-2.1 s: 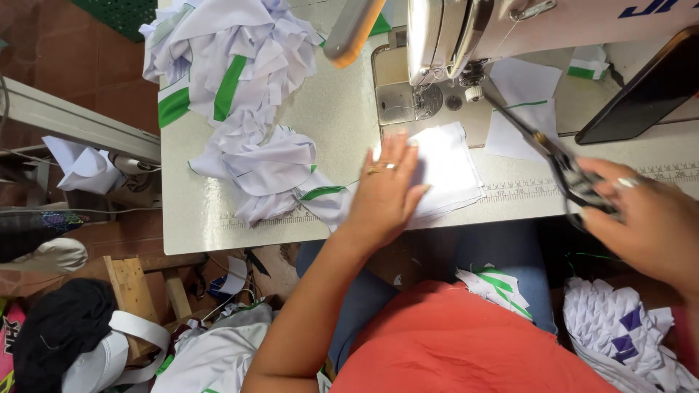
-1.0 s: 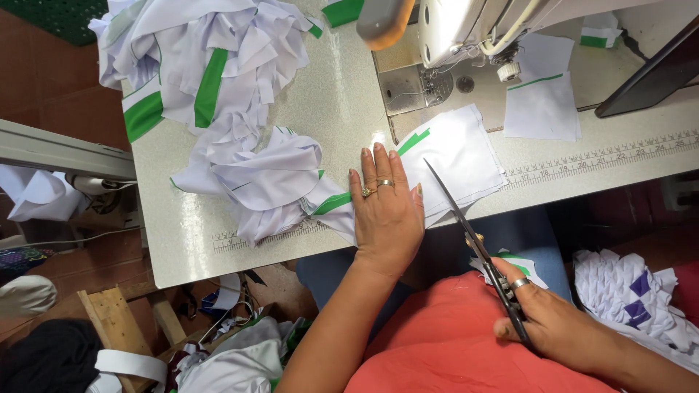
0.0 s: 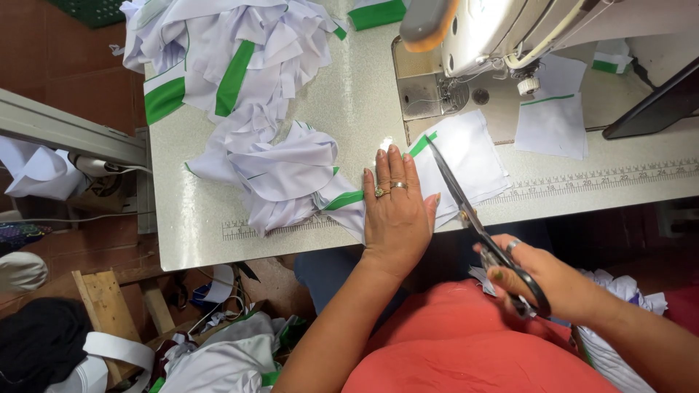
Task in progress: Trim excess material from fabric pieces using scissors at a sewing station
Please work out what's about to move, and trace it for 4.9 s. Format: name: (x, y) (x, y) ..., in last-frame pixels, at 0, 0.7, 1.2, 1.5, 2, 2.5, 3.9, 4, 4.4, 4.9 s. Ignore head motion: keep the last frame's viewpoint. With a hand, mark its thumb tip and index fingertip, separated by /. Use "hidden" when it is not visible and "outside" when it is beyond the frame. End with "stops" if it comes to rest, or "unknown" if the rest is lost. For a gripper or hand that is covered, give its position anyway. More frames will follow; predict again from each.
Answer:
large black-handled scissors: (476, 225) (506, 219) (568, 188) (578, 163) (546, 131) (563, 133) (548, 133) (554, 147) (549, 278) (485, 231)
bundle of white fabric strips with green trim: (328, 188) (313, 186) (334, 201) (301, 187) (432, 177) (350, 189) (342, 201) (341, 200) (342, 199) (335, 197)
white fabric offcut with green corner: hidden (474, 158) (497, 125) (557, 88) stops
left hand: (436, 194)/(408, 154) (416, 198)/(383, 152) (318, 166)/(319, 136) (395, 185)/(377, 167) (427, 141)/(421, 134) (476, 215)/(464, 197) (431, 182)/(436, 195) (437, 189)/(440, 190) (448, 201)/(440, 191) (446, 199)/(439, 188)
right hand: (488, 269)/(474, 252) (547, 272)/(518, 256) (600, 228)/(572, 219) (588, 212)/(581, 192) (567, 193)/(575, 148) (492, 180)/(506, 185) (595, 203)/(574, 146) (607, 218)/(589, 161) (625, 316)/(561, 295) (503, 297)/(496, 249)

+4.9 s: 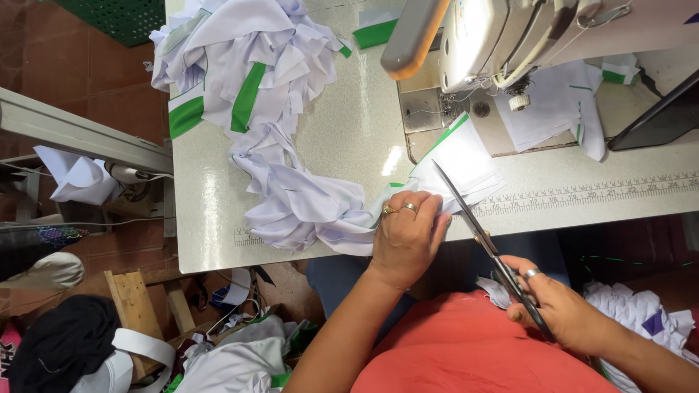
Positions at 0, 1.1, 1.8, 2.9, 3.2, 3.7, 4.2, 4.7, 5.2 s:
large black-handled scissors: (486, 243) (471, 222) (594, 169) (558, 134) (560, 134) (561, 133) (559, 130) (559, 123) (563, 125)
bundle of white fabric strips with green trim: (336, 210) (325, 217) (279, 213) (305, 191) (309, 187) (302, 204) (304, 196) (318, 206) (364, 249)
left hand: (443, 213)/(436, 202) (438, 212)/(437, 208) (191, 212)/(195, 205) (309, 237)/(332, 185) (344, 257)/(329, 219) (249, 180)/(252, 184) (256, 182)/(262, 163) (318, 176)/(322, 179) (383, 212)/(380, 203)
right hand: (503, 310)/(499, 262) (486, 256)/(493, 260) (595, 229)/(606, 195) (541, 189)/(565, 141) (542, 191)/(567, 143) (539, 188)/(570, 140) (539, 187)/(570, 139) (573, 182)/(570, 144) (397, 216)/(388, 189)

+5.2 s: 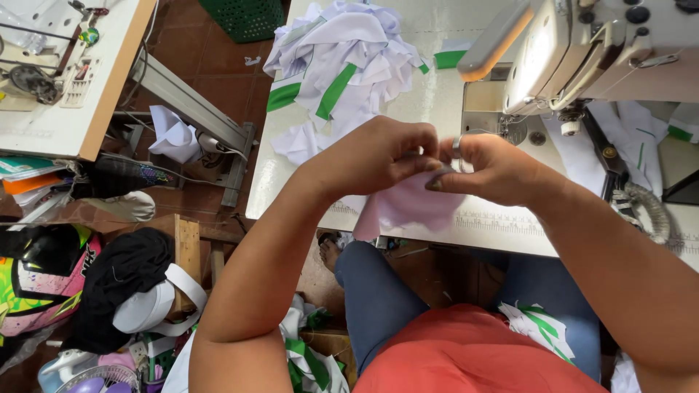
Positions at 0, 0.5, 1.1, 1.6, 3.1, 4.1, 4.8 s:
bundle of white fabric strips with green trim: (406, 202) (452, 181) (434, 186) (428, 184) (441, 180) (439, 179) (445, 164)
left hand: (429, 173)/(428, 166) (373, 160)/(367, 160) (385, 194)/(391, 184) (520, 232)/(523, 231) (539, 209)/(538, 188) (552, 217)/(559, 209) (543, 210)/(551, 206)
right hand: (438, 189)/(436, 166) (535, 168)/(527, 179) (561, 252)/(547, 247) (589, 225)/(565, 209) (582, 191)/(564, 183) (592, 237)/(571, 225) (601, 248)/(581, 234)

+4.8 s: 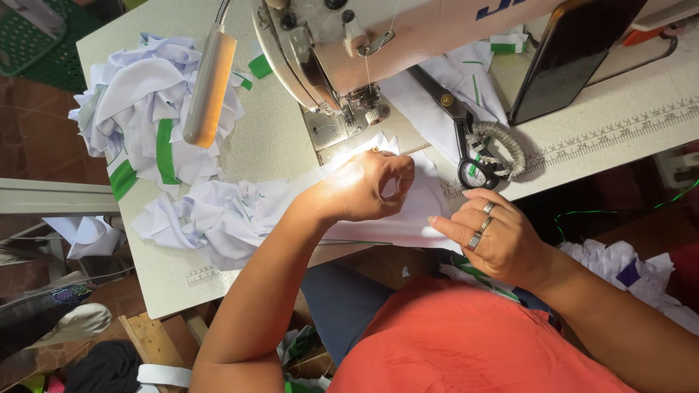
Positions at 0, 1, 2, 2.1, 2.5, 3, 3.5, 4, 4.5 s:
large black-handled scissors: (455, 110) (455, 110) (455, 110) (455, 110) (455, 110) (455, 110) (455, 110) (456, 109) (498, 259)
bundle of white fabric strips with green trim: (278, 207) (292, 205) (297, 208) (318, 221) (274, 213) (269, 214) (259, 225) (264, 238) (252, 237)
white fabric offcut with green edge: (434, 122) (434, 122) (434, 122) (434, 122) (434, 122) (434, 122) (434, 122) (434, 122) (448, 201)
left hand: (399, 202)/(403, 195) (407, 167)/(407, 157) (309, 240)/(323, 226) (316, 206)/(324, 192) (375, 156)/(377, 144) (360, 173)/(361, 157) (348, 215)/(324, 180) (353, 231)/(331, 199) (339, 228)/(318, 197)
right hand: (456, 224)/(431, 220) (453, 209)/(440, 203) (372, 279)/(379, 287) (370, 257)/(370, 259) (401, 215)/(392, 179) (397, 189)/(386, 162) (395, 191)/(388, 154) (489, 175)/(474, 125) (574, 309)/(527, 259)

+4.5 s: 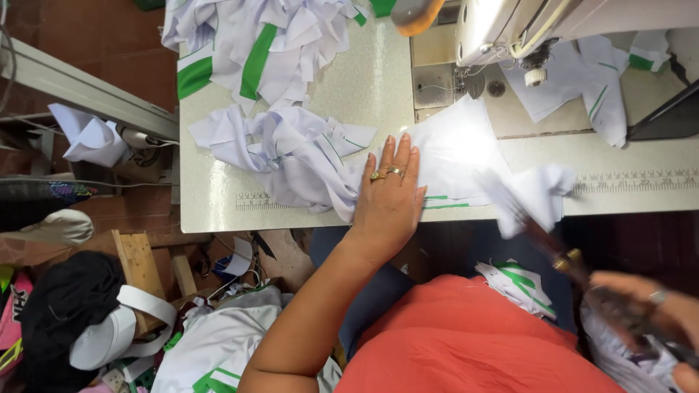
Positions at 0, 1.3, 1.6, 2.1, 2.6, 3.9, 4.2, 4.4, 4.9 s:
large black-handled scissors: (570, 265) hidden (592, 291) (473, 247) (476, 244) (603, 130) (608, 130) (613, 137) (598, 107)
bundle of white fabric strips with green trim: (339, 169) (364, 161) (364, 161) (336, 158) (328, 164) (272, 162) (273, 158) (267, 151) (251, 135)
white fabric offcut with green edge: (532, 196) (578, 168) (552, 77) stops
left hand: (423, 189)/(416, 150) (552, 153)/(558, 151) (471, 128)/(464, 126) (416, 177)/(400, 138) (418, 179)/(396, 139) (262, 177)/(227, 154) (263, 188)/(263, 154) (240, 171)/(247, 151) (240, 151)/(234, 124)

